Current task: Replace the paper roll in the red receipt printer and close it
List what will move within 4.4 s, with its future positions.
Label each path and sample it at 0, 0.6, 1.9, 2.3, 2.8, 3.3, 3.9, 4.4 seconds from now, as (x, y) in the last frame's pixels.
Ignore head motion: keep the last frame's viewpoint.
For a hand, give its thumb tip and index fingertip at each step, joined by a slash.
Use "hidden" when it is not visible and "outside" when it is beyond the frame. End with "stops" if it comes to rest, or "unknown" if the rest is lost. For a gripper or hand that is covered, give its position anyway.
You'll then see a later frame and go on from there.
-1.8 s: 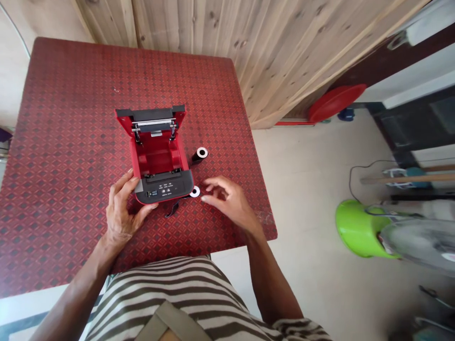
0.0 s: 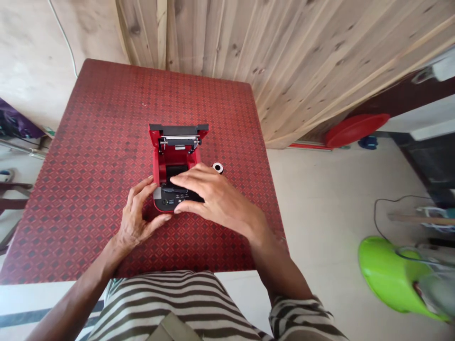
black paper roll with white end: (176, 173) (177, 174) hidden hidden hidden (178, 172) (175, 172) (235, 187)
left hand: (169, 215)/(154, 184) (173, 162)/(170, 119) (168, 210)/(159, 191) (170, 211)/(158, 189) stops
right hand: (175, 200)/(169, 183) (186, 196)/(175, 192) (210, 201)/(202, 193) (217, 196)/(212, 189) (210, 199)/(203, 193) (219, 193)/(214, 187) (175, 166)/(172, 169) (224, 197)/(225, 183)

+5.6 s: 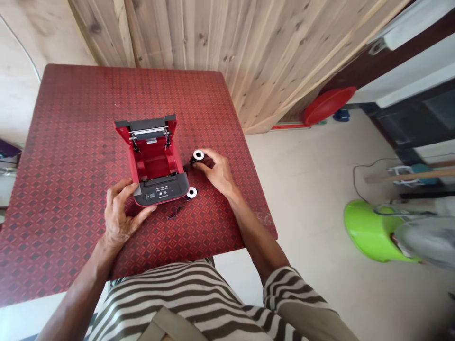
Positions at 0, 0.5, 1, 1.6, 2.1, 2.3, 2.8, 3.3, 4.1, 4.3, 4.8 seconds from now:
red and black receipt printer: (154, 164) (156, 165) (157, 166) (157, 166) (154, 165) (157, 168) (158, 170) (157, 172) stops
black paper roll with white end: (197, 157) (151, 168) (153, 169) (152, 165) (153, 165) (156, 175) hidden hidden hidden hidden hidden
left hand: (154, 205)/(136, 184) (156, 206)/(137, 184) (157, 207)/(138, 184) (154, 208)/(136, 183) (140, 141)/(127, 104) (150, 182)/(148, 147) (162, 211)/(157, 169) (161, 208)/(156, 171) (157, 207)/(139, 188) stops
right hand: (194, 163)/(195, 152) (160, 164)/(154, 165) (155, 157)/(152, 165) (156, 179)/(150, 183) (161, 186)/(163, 189) (165, 188)/(163, 189) (164, 188)/(163, 191) (173, 186)/(166, 187) (200, 169)/(195, 167) (200, 166)/(194, 165) (192, 174)/(182, 171)

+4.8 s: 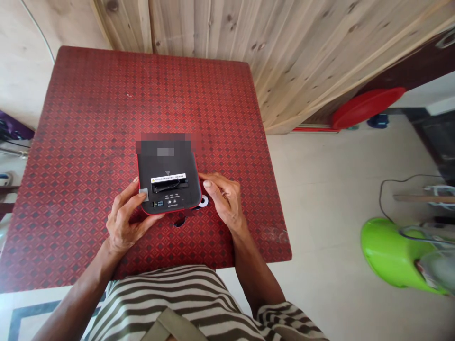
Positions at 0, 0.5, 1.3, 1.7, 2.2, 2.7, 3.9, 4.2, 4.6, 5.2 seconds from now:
red and black receipt printer: (168, 176) (169, 176) (170, 177) (170, 172) (170, 169) stops
black paper roll with white end: (203, 201) (203, 201) (203, 201) (203, 201) (203, 201) (203, 201) (203, 201) (203, 201) (209, 203) (164, 167)
black paper roll with white end: hidden hidden hidden (166, 170) (163, 168) (161, 169) (210, 164) stops
right hand: (205, 181)/(193, 176) (203, 184)/(192, 176) (214, 174)/(203, 173) (206, 175)/(197, 173) (170, 163)/(168, 164) (164, 159)/(161, 163) (201, 162)/(210, 161) (211, 181)/(218, 173) (207, 207)/(206, 197) (168, 164)/(164, 169)

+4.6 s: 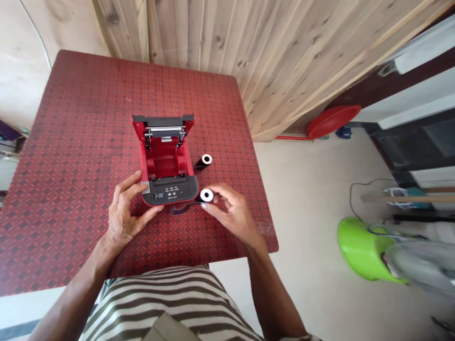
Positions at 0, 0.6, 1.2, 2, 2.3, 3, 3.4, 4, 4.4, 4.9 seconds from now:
black paper roll with white end: (205, 196) (162, 165) (163, 165) (166, 164) (166, 164) (166, 163) (165, 165) hidden hidden hidden
left hand: (160, 205)/(145, 184) (160, 205)/(145, 185) (157, 204)/(143, 185) (163, 208)/(149, 177) (169, 204)/(166, 177) (153, 181)/(159, 173) (139, 154)/(139, 125) (156, 188)/(166, 162) (169, 209)/(168, 174) (158, 206)/(150, 184)
right hand: (203, 201)/(202, 192) (166, 161)/(162, 167) (166, 160)/(158, 159) (202, 139)/(198, 126) (176, 150)/(167, 150) (166, 181)/(164, 184) (167, 179)/(167, 184) (172, 192)/(166, 189) (175, 190)/(169, 185) (202, 202)/(200, 194)

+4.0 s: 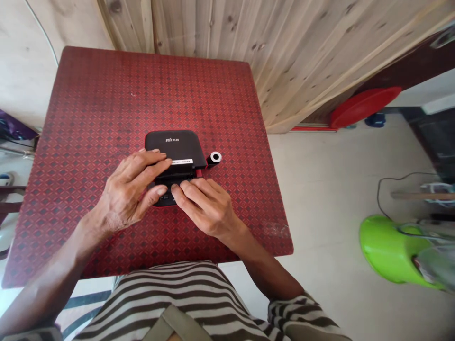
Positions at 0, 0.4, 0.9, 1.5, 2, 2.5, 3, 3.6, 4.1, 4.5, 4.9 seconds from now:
black paper roll with white end: hidden hidden hidden hidden hidden (171, 163) (169, 165) (220, 187) (210, 198) stops
black paper roll with white end: (214, 158) (214, 158) (214, 158) (214, 158) (214, 158) (214, 158) (214, 158) (214, 158) (214, 158) (214, 158) (167, 167)
left hand: (162, 190)/(172, 164) (176, 211)/(175, 176) (165, 208)/(156, 187) (164, 204)/(152, 186) stops
right hand: (179, 195)/(173, 191) (182, 192)/(175, 187) (211, 203)/(208, 195) (205, 197)/(198, 196) (205, 197)/(199, 197) (199, 180)/(192, 176) (168, 158)/(166, 162) (213, 192)/(220, 185) (220, 189)/(219, 177) (209, 166)/(211, 153) (177, 170)/(170, 164)

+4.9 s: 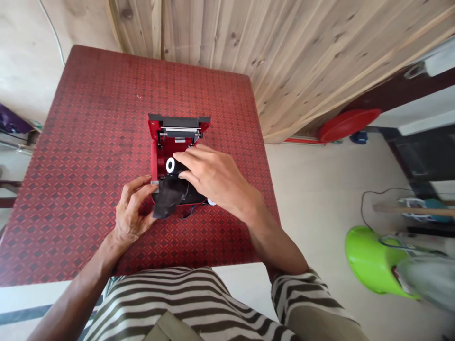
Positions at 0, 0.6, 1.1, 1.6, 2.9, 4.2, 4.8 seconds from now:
left hand: (165, 205)/(155, 185) (166, 205)/(156, 185) (161, 205)/(152, 177) (166, 138)/(163, 107) (166, 205)/(155, 181) stops
right hand: (182, 170)/(175, 164) (176, 158)/(171, 164) (178, 181)/(169, 182) (183, 184)/(178, 187) (215, 159)/(207, 155) (209, 160)/(204, 159) (170, 155)/(165, 157)

